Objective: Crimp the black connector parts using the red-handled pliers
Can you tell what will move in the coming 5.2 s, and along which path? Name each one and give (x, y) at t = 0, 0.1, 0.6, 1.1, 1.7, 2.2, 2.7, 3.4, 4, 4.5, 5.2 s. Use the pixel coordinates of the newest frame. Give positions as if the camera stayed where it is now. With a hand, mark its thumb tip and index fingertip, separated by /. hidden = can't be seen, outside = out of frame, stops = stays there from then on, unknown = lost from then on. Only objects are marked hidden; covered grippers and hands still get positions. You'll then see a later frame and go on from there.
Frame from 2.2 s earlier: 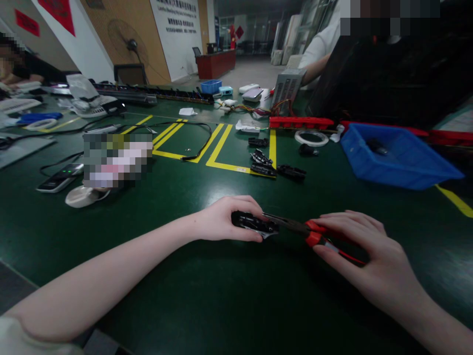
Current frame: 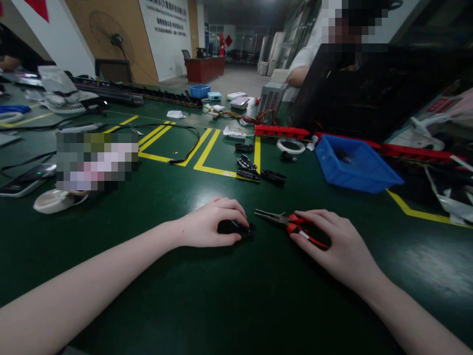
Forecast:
red-handled needle-nose pliers: (293, 224) (293, 229) (301, 235) stops
black plastic connector part: (236, 229) (233, 224) (234, 224) (234, 221) (232, 217) (233, 217) (235, 213) (237, 214) (238, 215) (232, 218) (231, 215)
smartphone with lit pink-white screen: (98, 168) (98, 168) (98, 168) (98, 168) (98, 168) (98, 168) (98, 168) (98, 168) (98, 168) (98, 168) (125, 150)
left hand: (238, 238)/(249, 229) (237, 235)/(246, 227) (239, 229)/(245, 224) (238, 227)/(244, 221) (243, 223)/(244, 220) (242, 222)/(245, 220) (243, 219)/(246, 214) (244, 219)/(246, 213) (245, 220)/(245, 214) (153, 159)/(131, 127) (136, 159)/(120, 126)
right hand: (294, 236)/(293, 214) (296, 239)/(293, 217) (288, 212)/(280, 213) (275, 202)/(272, 205) (243, 220)/(241, 219) (246, 219)/(241, 220) (246, 218)/(246, 215) (246, 218)/(244, 215) (247, 223)/(246, 216) (246, 222)/(241, 216) (243, 222)/(237, 217)

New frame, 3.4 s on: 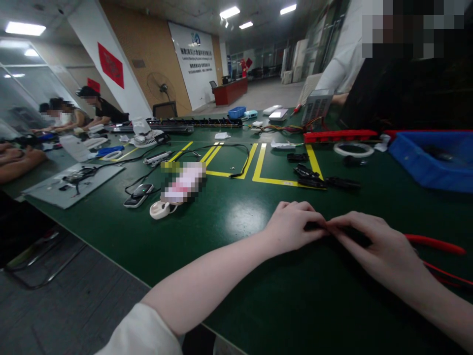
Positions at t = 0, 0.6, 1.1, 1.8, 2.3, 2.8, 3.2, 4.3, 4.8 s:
red-handled needle-nose pliers: (421, 250) (421, 250) (421, 250) (421, 250) (421, 250) (421, 250) (421, 250) (421, 250) (404, 247)
black plastic connector part: (318, 227) (319, 228) (314, 231) (314, 228) (312, 226) (317, 232) (319, 234) (317, 241) (320, 243)
smartphone with lit pink-white screen: (183, 183) (183, 183) (183, 183) (197, 172) (191, 180) (187, 187) stops
left hand: (328, 232)/(326, 226) (329, 233)/(326, 228) (225, 177)/(206, 154) (204, 179)/(191, 153) (203, 187)/(182, 163) (324, 242)/(320, 218) (322, 240)/(323, 232) (321, 244)/(329, 239) (321, 245)/(333, 238)
right hand: (335, 230)/(328, 228) (335, 236)/(329, 229) (335, 235)/(325, 229) (332, 235)/(321, 230) (330, 236)/(321, 227) (332, 233)/(323, 226) (334, 235)/(324, 229) (338, 239)/(337, 237) (362, 244)/(352, 222)

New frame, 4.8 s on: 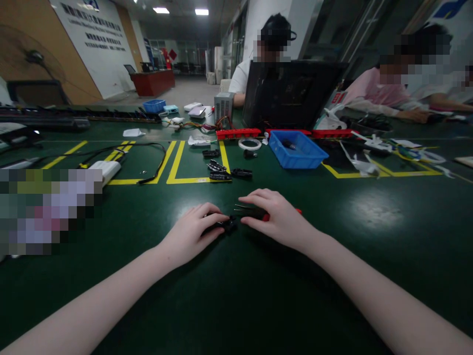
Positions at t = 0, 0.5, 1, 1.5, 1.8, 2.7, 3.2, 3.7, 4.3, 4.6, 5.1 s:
red-handled needle-nose pliers: (265, 213) (265, 209) (263, 207) (263, 205) (265, 201) (259, 216) (262, 220) (262, 221) (263, 223) (262, 222) (261, 218)
smartphone with lit pink-white screen: (59, 207) (59, 207) (58, 200) (60, 192) (44, 214) stops
left hand: (221, 229)/(230, 220) (220, 228)/(227, 214) (118, 186)/(70, 158) (98, 186)/(44, 171) (127, 174)/(102, 152) (225, 230)/(227, 229) (224, 227)/(225, 228) (226, 243)/(229, 225) (224, 237)/(232, 226) (223, 234)/(229, 224) (223, 232)/(228, 224)
right hand: (245, 219)/(240, 203) (264, 219)/(266, 201) (264, 221)/(265, 202) (263, 217)/(266, 201) (263, 214)/(265, 199) (263, 228)/(257, 210) (262, 233)/(259, 216) (261, 235)/(261, 218) (261, 237)/(261, 219) (261, 235)/(260, 218) (262, 231)/(262, 214)

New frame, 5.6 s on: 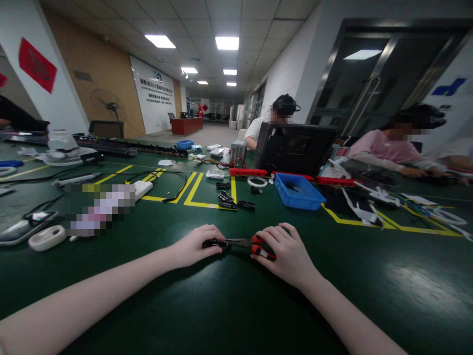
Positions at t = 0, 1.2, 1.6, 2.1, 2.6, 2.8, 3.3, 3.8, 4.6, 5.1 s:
black plastic connector part: (217, 245) (216, 245) (215, 246) (215, 246) (216, 247) (217, 247) (217, 248) (219, 249) (219, 251) (225, 252)
left hand: (221, 250)/(227, 244) (219, 250)/(230, 238) (219, 251)/(229, 239) (218, 253)/(229, 239) (218, 254)/(230, 237) (217, 252)/(231, 235) (218, 253)/(232, 237) (220, 256)/(233, 240) stops

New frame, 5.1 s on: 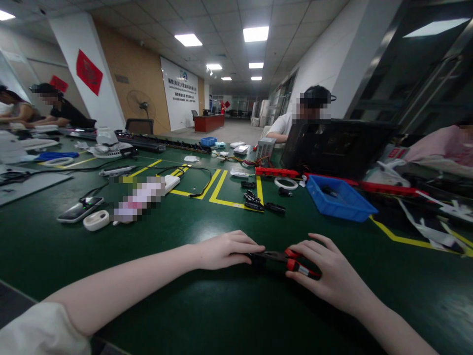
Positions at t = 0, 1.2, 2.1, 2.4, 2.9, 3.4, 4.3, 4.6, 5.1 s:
red-handled needle-nose pliers: (291, 260) (284, 261) (287, 262) (285, 264) (284, 263) (285, 264) (285, 265) (283, 268) (284, 270)
black plastic connector part: (253, 258) (247, 260) (253, 246) (254, 250) (248, 254) (245, 256) stops
left hand: (251, 263)/(267, 249) (253, 275)/(258, 255) (243, 256)/(254, 255) (244, 254)/(253, 256) (251, 275)/(262, 243) (250, 278)/(258, 248) (250, 278)/(256, 251) (250, 279)/(257, 248) (250, 282)/(259, 240)
right hand: (289, 270)/(286, 253) (283, 271)/(280, 253) (286, 271)/(283, 254) (283, 273)/(282, 258) (282, 273)/(282, 258) (283, 274)/(280, 256) (285, 275)/(282, 254) (283, 277)/(280, 256) (283, 278)/(280, 260)

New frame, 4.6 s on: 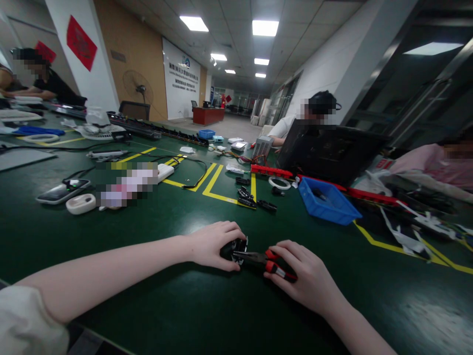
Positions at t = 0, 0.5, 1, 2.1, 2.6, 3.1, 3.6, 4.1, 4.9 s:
left hand: (237, 271)/(247, 242) (238, 274)/(249, 235) (240, 268)/(242, 246) (237, 258)/(247, 247) stops

